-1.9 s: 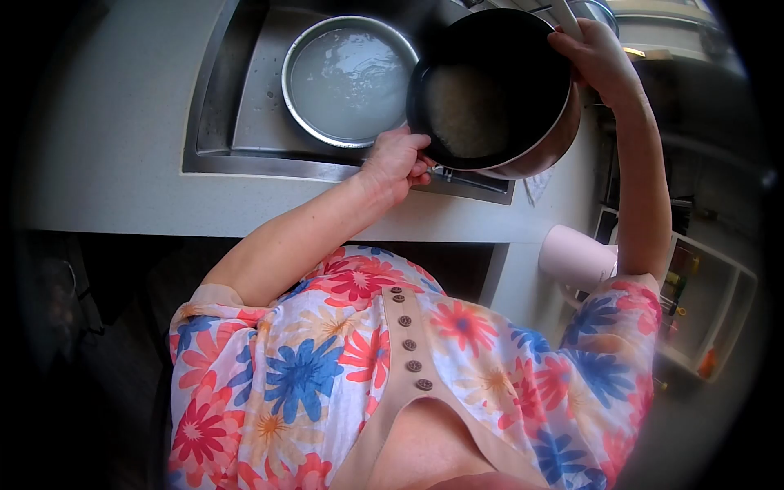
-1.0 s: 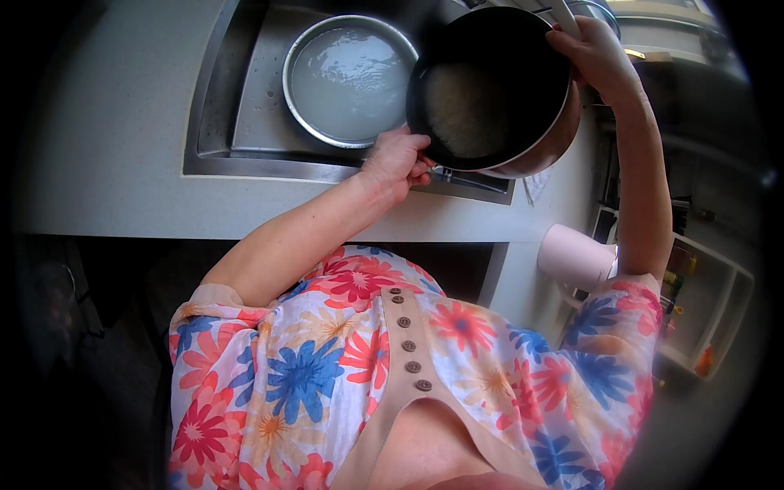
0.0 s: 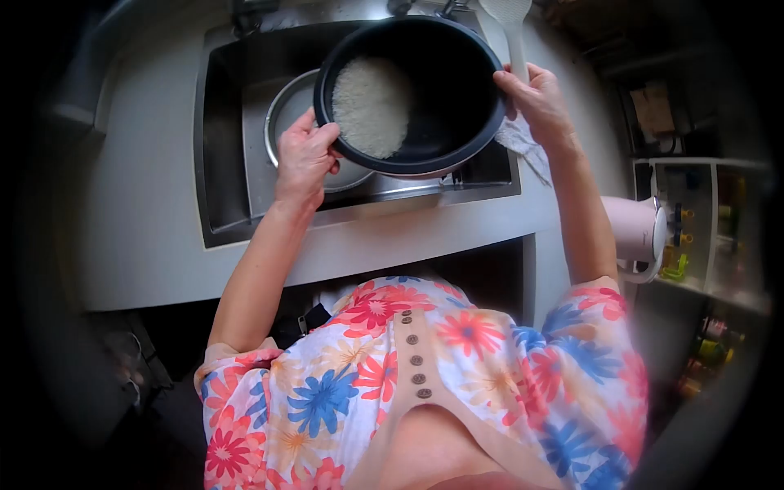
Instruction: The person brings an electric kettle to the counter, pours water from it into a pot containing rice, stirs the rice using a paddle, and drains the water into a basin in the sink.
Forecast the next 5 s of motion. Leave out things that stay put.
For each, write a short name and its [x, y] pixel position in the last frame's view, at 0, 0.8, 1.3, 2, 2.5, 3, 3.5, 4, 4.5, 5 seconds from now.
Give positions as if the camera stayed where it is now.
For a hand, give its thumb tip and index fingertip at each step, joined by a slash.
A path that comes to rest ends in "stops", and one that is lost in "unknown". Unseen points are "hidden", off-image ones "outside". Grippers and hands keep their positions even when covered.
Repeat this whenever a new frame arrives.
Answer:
black rice cooker inner pot: [410, 96] [572, 120] [572, 119] [567, 123] [571, 120] [547, 55] stops
white rice paddle: [512, 27] [636, 144] [633, 148] [639, 135] [639, 124] [613, 55] [612, 38] [547, 53] [566, 47] [557, 50]
left hand: [340, 125]/[345, 111] [560, 91]/[550, 72] [562, 84]/[551, 69] [511, 97]/[503, 88] [514, 71]/[511, 69] [480, 13]/[480, 8] [472, 29]/[480, 18] [528, 19]/[515, 11] [520, 17]/[505, 6] [518, 17]/[506, 8]
right hand: [497, 73]/[498, 78] [614, 154]/[610, 159] [615, 154]/[608, 158] [619, 147]/[616, 153] [615, 138]/[614, 143] [594, 66]/[593, 72] [614, 62]/[608, 64] [566, 65]/[559, 59] [582, 60]/[575, 56] [577, 62]/[569, 57]

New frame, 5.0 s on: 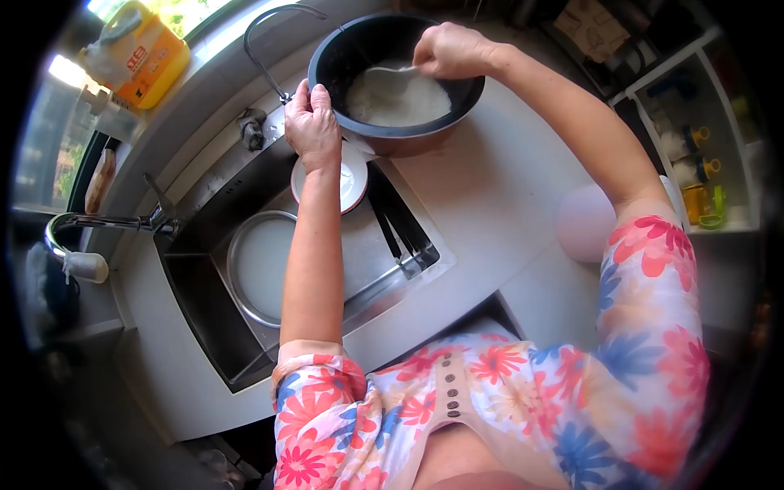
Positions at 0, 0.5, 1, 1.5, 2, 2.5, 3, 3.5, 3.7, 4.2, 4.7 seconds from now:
white rice paddle: [394, 75] [365, 80] [376, 81] [368, 103] [375, 68] [371, 96] [384, 102] [374, 101] [390, 121] [402, 83] [422, 68]
left hand: [319, 85]/[309, 80] [317, 82]/[304, 77] [312, 84]/[305, 78] [311, 84]/[306, 78] [314, 83]/[307, 74] [314, 87]/[307, 74] [315, 91]/[308, 79] [316, 94]/[308, 82] [313, 96]/[304, 84] [313, 89]/[294, 77] [302, 86]/[289, 73]
right hand: [428, 66]/[418, 66] [406, 80]/[402, 82] [415, 69]/[413, 74] [410, 81]/[402, 84] [411, 75]/[403, 74] [409, 82]/[401, 82] [427, 89]/[413, 87] [419, 92]/[408, 92] [430, 103]/[420, 105] [433, 69]/[427, 68] [455, 56]/[447, 58]

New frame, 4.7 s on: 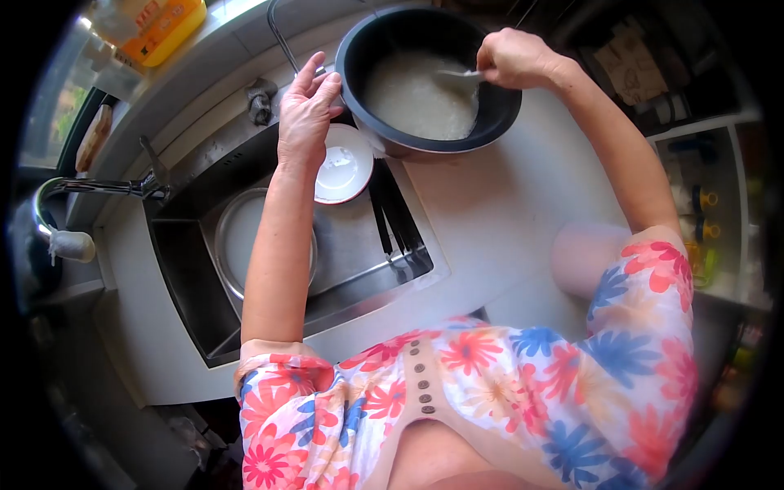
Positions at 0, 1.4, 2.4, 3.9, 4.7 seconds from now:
black rice cooker inner pot: [428, 83] [421, 68] stops
white rice paddle: [458, 80] [424, 74] [412, 85] [432, 85] [417, 93]
left hand: [336, 75]/[320, 56] [337, 90]/[344, 87] [336, 84]/[343, 82] [338, 84]/[346, 83] [315, 41]/[324, 53]
right hand: [494, 77]/[485, 76] [471, 61]/[461, 58] [459, 74]/[449, 70] [470, 74]/[460, 72] [465, 81]/[452, 79]

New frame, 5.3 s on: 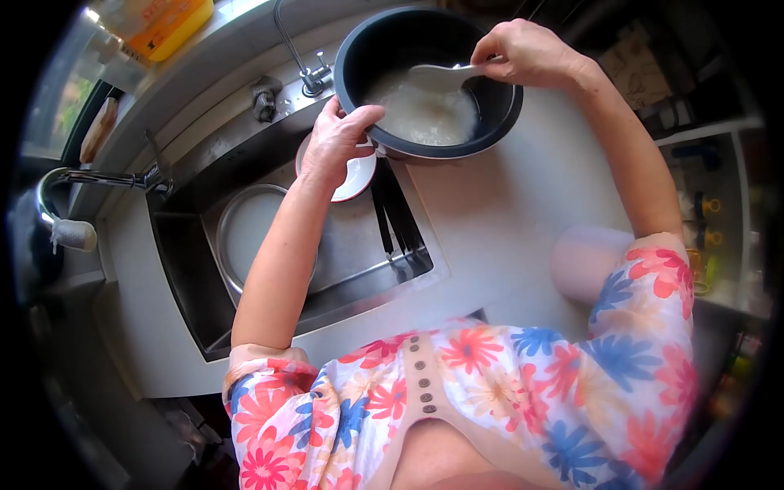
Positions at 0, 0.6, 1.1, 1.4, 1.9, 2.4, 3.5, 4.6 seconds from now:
black rice cooker inner pot: [428, 83] [421, 96] [410, 112] [405, 177] [349, 249] [322, 247] [326, 233] [341, 229]
white rice paddle: [448, 76] [443, 54] [455, 53] [462, 93] [325, 206] [262, 211] [265, 191] [282, 192]
left hand: [381, 105]/[366, 101] [372, 114]/[352, 109] [343, 137]/[349, 129] [336, 201]/[346, 192] [313, 277]/[324, 275] [307, 277]/[316, 276] [320, 270]/[330, 270] [332, 264]/[341, 267]
right hand: [489, 66]/[480, 64] [493, 82]/[495, 79] [481, 102]/[480, 100] [481, 150]/[477, 144] [379, 245]/[370, 238] [300, 234]/[293, 227] [299, 214]/[293, 208] [308, 213]/[304, 204]

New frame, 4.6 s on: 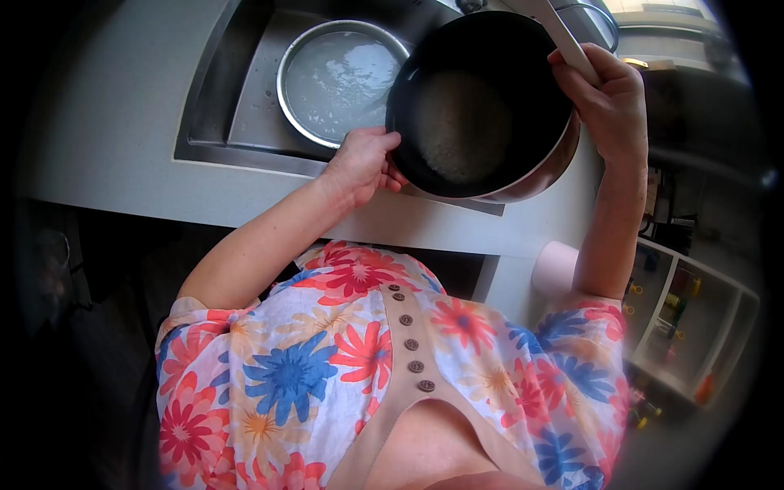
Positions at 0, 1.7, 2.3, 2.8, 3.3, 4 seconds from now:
black rice cooker inner pot: [481, 107] [494, 115] [495, 119] [498, 120] [503, 122] [507, 123]
white rice paddle: [559, 32] hidden [565, 45] [569, 46] [574, 51] [574, 53]
left hand: [397, 135]/[406, 146] [414, 141]/[428, 145] [417, 141]/[428, 148] [421, 144]/[431, 152] [427, 144]/[436, 153] [431, 145]/[440, 154]

